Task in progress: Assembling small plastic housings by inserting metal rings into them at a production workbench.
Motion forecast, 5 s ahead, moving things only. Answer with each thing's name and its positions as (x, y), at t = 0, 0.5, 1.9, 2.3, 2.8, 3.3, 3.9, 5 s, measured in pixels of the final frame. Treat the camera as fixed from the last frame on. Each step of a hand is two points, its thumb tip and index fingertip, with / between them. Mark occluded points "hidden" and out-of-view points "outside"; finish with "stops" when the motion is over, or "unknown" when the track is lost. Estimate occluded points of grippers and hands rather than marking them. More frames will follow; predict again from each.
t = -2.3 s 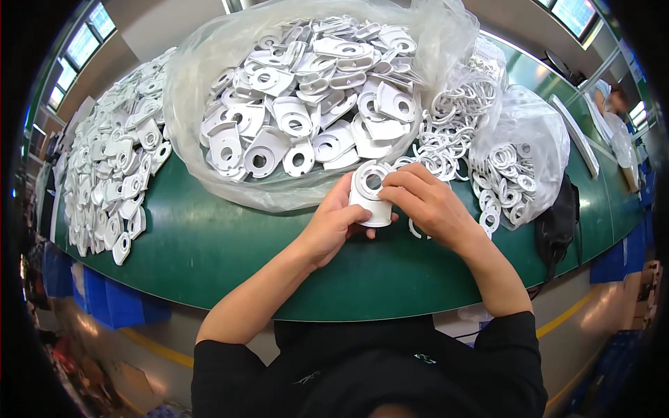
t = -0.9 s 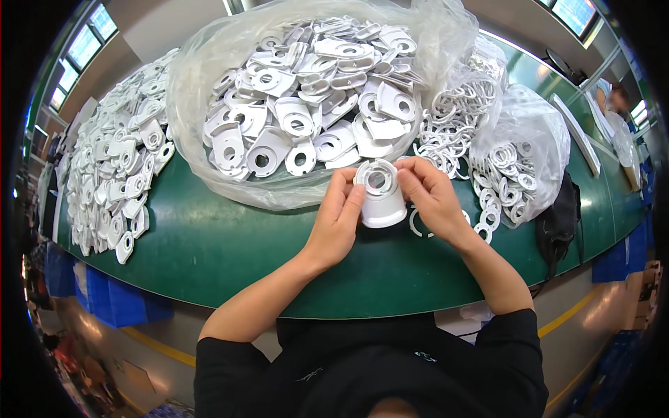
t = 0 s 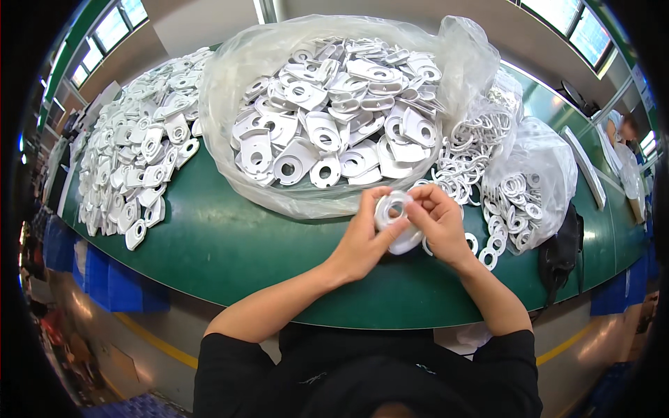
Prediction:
white plastic housing: (294, 162) (294, 162) (298, 137) (395, 217) (404, 232) (370, 202) (384, 209) (395, 216)
white flat ring insert: (468, 245) (468, 245) (468, 245) (470, 232) (454, 195) (379, 188) (397, 197) (409, 204)
white split ring: hidden hidden hidden hidden hidden hidden (465, 161) (400, 204)
left hand: (400, 221)/(392, 200) (399, 233)/(394, 193) (313, 136)/(306, 137) (382, 192)/(393, 208) (393, 200)/(422, 216) (372, 187)/(377, 182) (390, 204)/(390, 189) (398, 225)/(402, 196)
right hand: (408, 204)/(404, 200) (411, 209)/(412, 197) (470, 231)/(473, 216) (465, 232)/(470, 220) (444, 201)/(446, 193) (427, 256)/(445, 246) (471, 165)/(467, 157) (413, 200)/(416, 199)

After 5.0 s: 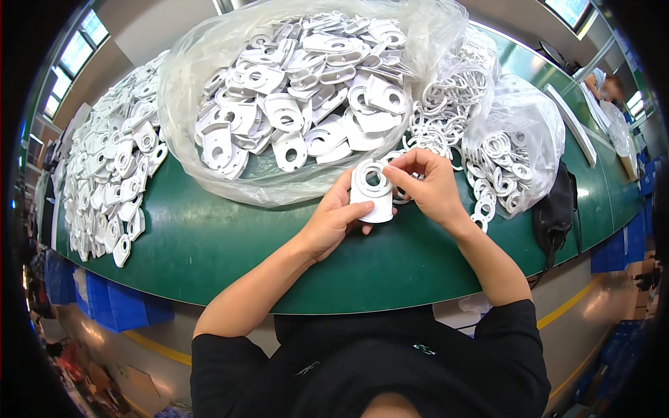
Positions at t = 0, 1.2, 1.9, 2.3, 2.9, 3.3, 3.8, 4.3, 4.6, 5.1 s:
white plastic housing: (371, 191) (374, 183) (377, 208) (377, 180) (376, 193) (144, 75) hidden hidden hidden hidden
white flat ring insert: (372, 179) (366, 169) (368, 205) (380, 169) (381, 177) hidden hidden hidden hidden hidden
white split ring: (373, 178) (366, 168) (368, 203) (380, 168) (381, 176) hidden hidden hidden hidden hidden
white plastic housing: (216, 145) (216, 145) (216, 145) (216, 145) (216, 145) (216, 145) (216, 145) (243, 152) (343, 177) (362, 196)
white flat ring insert: (478, 223) (478, 223) (478, 223) (478, 223) (478, 223) (478, 223) (465, 225) (450, 167) (399, 160) (363, 183)
left hand: (374, 200)/(376, 169) (361, 184)/(365, 180) (359, 185)/(356, 199) (380, 202)/(365, 173) (371, 216)/(372, 182) (127, 85)/(148, 80) (227, 144)/(211, 136) (254, 165)/(240, 164) (324, 136)/(348, 146) (362, 180)/(370, 178)
right hand: (387, 172)/(391, 171) (388, 165)/(381, 173) (378, 190)/(377, 188) (390, 167)/(389, 172) (394, 178)/(384, 162) (474, 195)/(463, 170) (472, 243)/(470, 217) (460, 159)/(464, 163) (411, 144)/(400, 145) (405, 165)/(420, 163)

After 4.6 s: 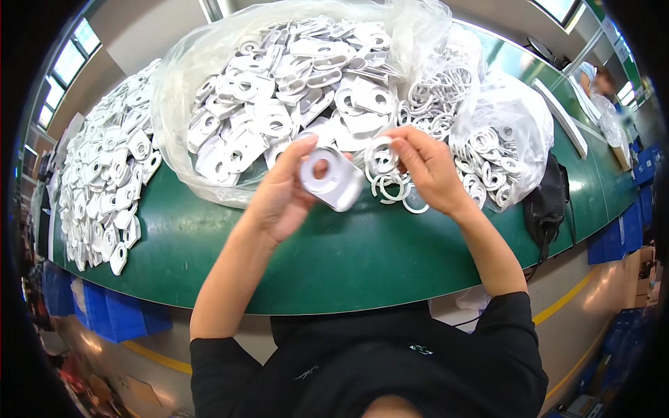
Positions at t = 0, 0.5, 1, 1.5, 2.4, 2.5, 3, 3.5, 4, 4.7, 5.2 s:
white plastic housing: (330, 177) (351, 195) (351, 194) (355, 192) (361, 193) (362, 193) (369, 198) (366, 204) (369, 221) (375, 202) (379, 209)
white flat ring insert: (382, 156) (349, 181) (352, 180) (354, 177) (360, 178) (361, 178) (368, 182) (366, 188) (374, 206) (365, 196) (366, 205)
white split ring: hidden hidden hidden (443, 128) (439, 130) (418, 142) (371, 184) (369, 189) (376, 207) (368, 197) (368, 206)
left hand: (310, 137)/(335, 146) (350, 179)/(358, 177) (355, 185)/(356, 176) (362, 197)/(359, 171) (366, 205)/(362, 173) (367, 207)/(364, 173) (372, 211)/(372, 176) (367, 204)/(372, 184) (365, 201)/(364, 210) (356, 190)/(366, 198) (356, 192)/(356, 204)
right hand: (396, 141)/(386, 144) (393, 163)/(407, 160) (445, 125)/(448, 109) (450, 122)/(446, 127) (449, 117)/(445, 107) (434, 127)/(426, 119) (383, 176)/(382, 170) (382, 179)/(380, 173) (378, 194)/(379, 192) (378, 182)/(371, 178) (376, 193)/(373, 190)

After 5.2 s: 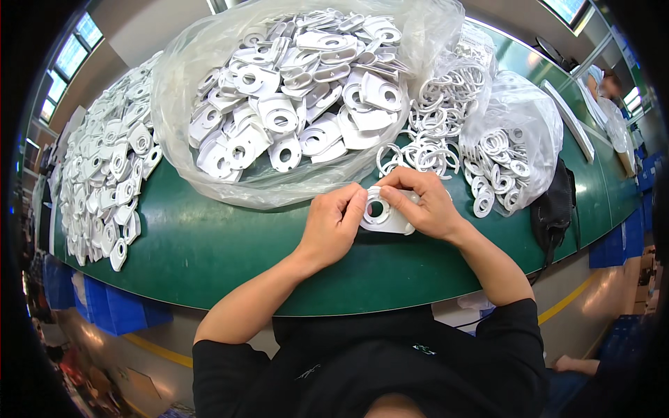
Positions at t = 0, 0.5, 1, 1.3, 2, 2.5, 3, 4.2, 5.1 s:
white plastic housing: (387, 211) (380, 209) (377, 228) (174, 85) hidden hidden hidden hidden hidden
white plastic housing: (247, 146) (247, 146) (247, 146) (247, 146) (254, 120) (381, 217) (348, 188) (373, 205) (374, 209)
white flat ring insert: hidden hidden hidden hidden hidden (378, 198) (346, 175) (377, 192) (381, 198)
white split ring: hidden hidden hidden hidden hidden hidden (400, 177) (388, 193) (383, 197)
left hand: (364, 193)/(363, 205) (382, 223)/(370, 181) (385, 229)/(382, 187) (168, 121)/(153, 121) (252, 139)/(245, 129) (372, 189)/(389, 191) (347, 172)/(353, 171) (373, 220)/(377, 181) (378, 212)/(377, 186)
right hand: (384, 194)/(381, 191) (376, 202)/(380, 193) (381, 204)/(386, 199) (435, 149)/(437, 147) (486, 134)/(489, 120) (384, 193)/(376, 176) (402, 183)/(403, 175) (394, 185)/(379, 175) (390, 184)/(379, 172)

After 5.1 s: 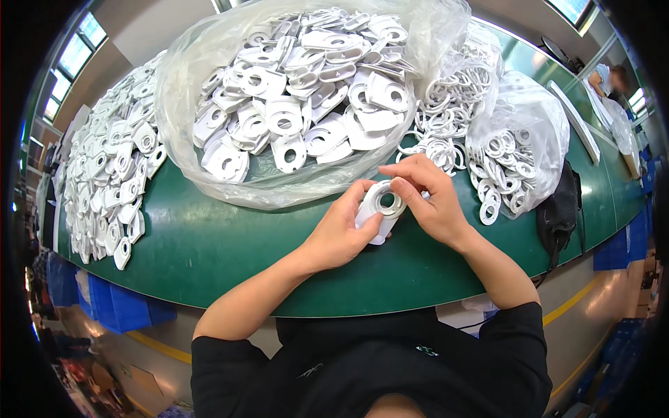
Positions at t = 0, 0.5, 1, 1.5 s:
white plastic housing: (380, 211) (375, 230) (391, 189) (385, 215)
white flat ring insert: (388, 200) (384, 218) (386, 182) (374, 211)
white split ring: (390, 199) (385, 218) (386, 180) (374, 209)
left hand: (384, 214)/(384, 188) (376, 204)/(366, 211) (372, 190)/(381, 190) (372, 194)/(365, 203)
right hand: (397, 185)/(386, 174) (386, 201)/(387, 200) (400, 176)/(389, 175) (386, 199)/(381, 192)

